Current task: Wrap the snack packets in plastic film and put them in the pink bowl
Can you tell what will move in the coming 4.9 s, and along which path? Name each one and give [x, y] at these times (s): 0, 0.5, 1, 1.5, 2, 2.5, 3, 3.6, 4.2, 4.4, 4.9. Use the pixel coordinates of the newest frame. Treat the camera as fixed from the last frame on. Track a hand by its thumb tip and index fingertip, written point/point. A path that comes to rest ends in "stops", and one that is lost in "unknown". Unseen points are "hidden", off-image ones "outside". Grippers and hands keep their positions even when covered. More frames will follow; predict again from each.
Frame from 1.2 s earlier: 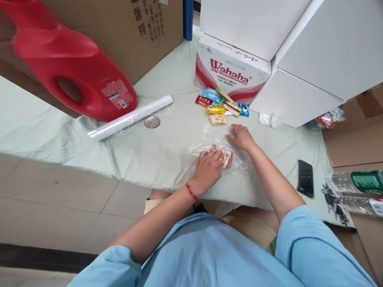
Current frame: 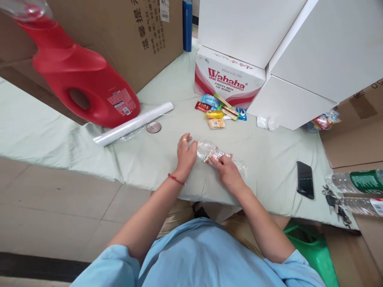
brown-red snack packet: [218, 158] [217, 158] [216, 158] [220, 156] [219, 159] [214, 156] [221, 153] [244, 170] [281, 128] stops
clear plastic film sheet: [216, 157] [215, 157] [220, 159] [227, 158] [229, 162] [214, 156] [221, 153] [244, 170] [281, 128] stops
left hand: [192, 142]/[189, 136] [188, 140]/[188, 143] [201, 152]/[201, 151] [220, 168]/[225, 160] [215, 173]/[224, 161] [209, 181]/[215, 170] [200, 172]/[203, 169] [207, 168]/[203, 164] [187, 166]/[189, 165] [178, 143]/[179, 143] [170, 88]/[164, 90]
right hand: [217, 165]/[207, 158] [218, 165]/[209, 160] [216, 165]/[209, 162] [228, 168]/[221, 163] [240, 161]/[242, 163] [208, 154]/[212, 150] [227, 155]/[226, 150] [255, 169]/[254, 165] [292, 129]/[289, 130] [280, 140]/[277, 141] [257, 155]/[254, 155]

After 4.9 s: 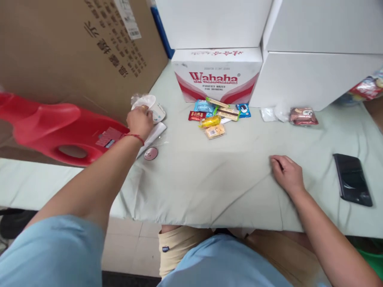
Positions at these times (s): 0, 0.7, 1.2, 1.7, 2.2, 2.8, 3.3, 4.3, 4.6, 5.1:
white paper cup: [151, 109] [228, 185] [225, 185] [230, 185] [225, 191] [229, 189] [229, 189] [357, 129] [363, 111] [368, 114]
crumpled wad of plastic film: [142, 101] [226, 184] [225, 187] [231, 189] [231, 187] [295, 142] [276, 127] [255, 111] stops
left hand: [155, 109]/[152, 112] [218, 205]/[229, 200] [212, 202]/[220, 197] [213, 201]/[221, 194] [226, 216]/[220, 203] [219, 203]/[207, 184] [218, 201]/[210, 185] [215, 197]/[218, 194] stops
right hand: [273, 160]/[269, 158] [229, 192]/[221, 183] [225, 185]/[220, 184] [232, 195]/[224, 182] [226, 195]/[221, 186] [288, 161]/[305, 149] unknown

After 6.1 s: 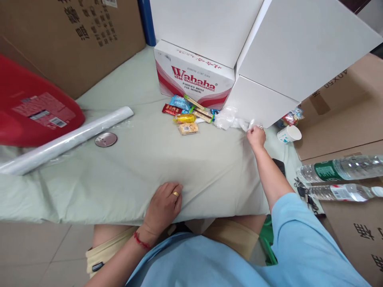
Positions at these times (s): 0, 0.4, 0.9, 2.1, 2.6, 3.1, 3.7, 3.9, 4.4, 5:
clear plastic film sheet: [250, 125] [249, 131] [201, 172] [191, 169] [204, 165] [199, 171] [195, 172] [197, 172] [208, 177] [201, 180]
left hand: [178, 192]/[184, 189] [177, 193]/[183, 190] [198, 175]/[194, 175] [194, 172]/[192, 178] [189, 177]/[187, 181] [192, 171]/[186, 169] [195, 175]/[186, 178] [189, 172]/[180, 179] [181, 171]/[173, 176] [182, 188]/[174, 189]
right hand: [252, 130]/[250, 131] [252, 140]/[255, 143] [207, 169]/[212, 171] [204, 182]/[202, 181] [214, 165]/[215, 164] [210, 170]/[211, 168] [197, 168]/[198, 163] [206, 164]/[208, 163] [240, 187]/[242, 185] [222, 173]/[223, 163]

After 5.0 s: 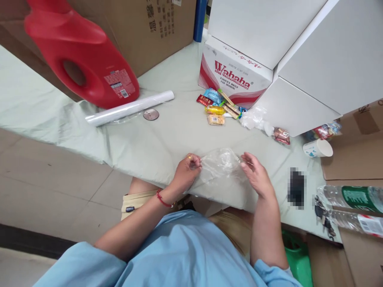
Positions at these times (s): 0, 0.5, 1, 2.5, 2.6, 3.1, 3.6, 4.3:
clear plastic film sheet: [220, 165] [213, 172] [220, 175] [226, 160] [226, 160] [227, 162] [226, 163] [222, 163]
left hand: [204, 167]/[196, 166] [186, 152]/[180, 162] [204, 167]/[205, 174] [205, 157]/[208, 155] [203, 157]/[207, 151] [198, 149]/[200, 143] [210, 148]/[212, 140] [210, 150]/[213, 141]
right hand: [241, 164]/[242, 157] [243, 155]/[242, 162] [241, 157]/[239, 162] [252, 154]/[250, 158] [255, 155]/[254, 157] [192, 173]/[194, 158] [192, 181]/[189, 173] [230, 127]/[229, 119]

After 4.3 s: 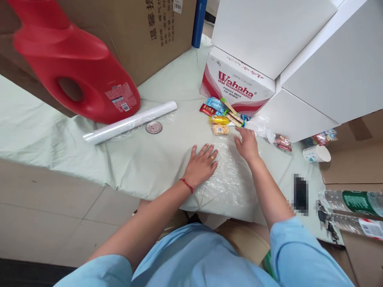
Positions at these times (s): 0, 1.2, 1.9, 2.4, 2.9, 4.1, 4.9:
clear plastic film sheet: [227, 174] [227, 174] [227, 174] [226, 172] [223, 158] [221, 161] [230, 165]
yellow snack packet: [220, 120] [230, 171] [238, 169] [238, 169] [238, 169] [227, 164] [233, 166]
left hand: [217, 162]/[219, 152] [217, 162]/[219, 151] [212, 163]/[216, 150] [203, 180]/[204, 181] [197, 139]/[195, 137] [218, 174]/[227, 176] [222, 164]/[225, 162]
right hand: [236, 137]/[234, 129] [230, 175]/[229, 163] [248, 197]/[249, 185] [249, 195]/[244, 194] [252, 160]/[247, 161] [228, 173]/[220, 165] [226, 178]/[218, 172]

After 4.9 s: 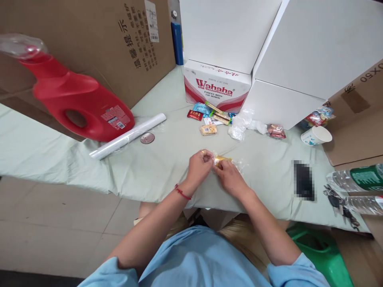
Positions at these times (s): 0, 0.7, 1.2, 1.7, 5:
clear plastic film sheet: [223, 162] [231, 165] [211, 157] [231, 153] [269, 139]
yellow snack packet: [221, 160] [222, 160] [211, 157] [231, 153] [269, 139]
left hand: [210, 160]/[213, 158] [219, 172]/[226, 165] [213, 181]/[219, 170] [168, 178]/[171, 175] unknown
right hand: [218, 173]/[210, 169] [238, 163]/[240, 167] [214, 152]/[216, 152] [235, 156]/[232, 152] [243, 192]/[238, 185]

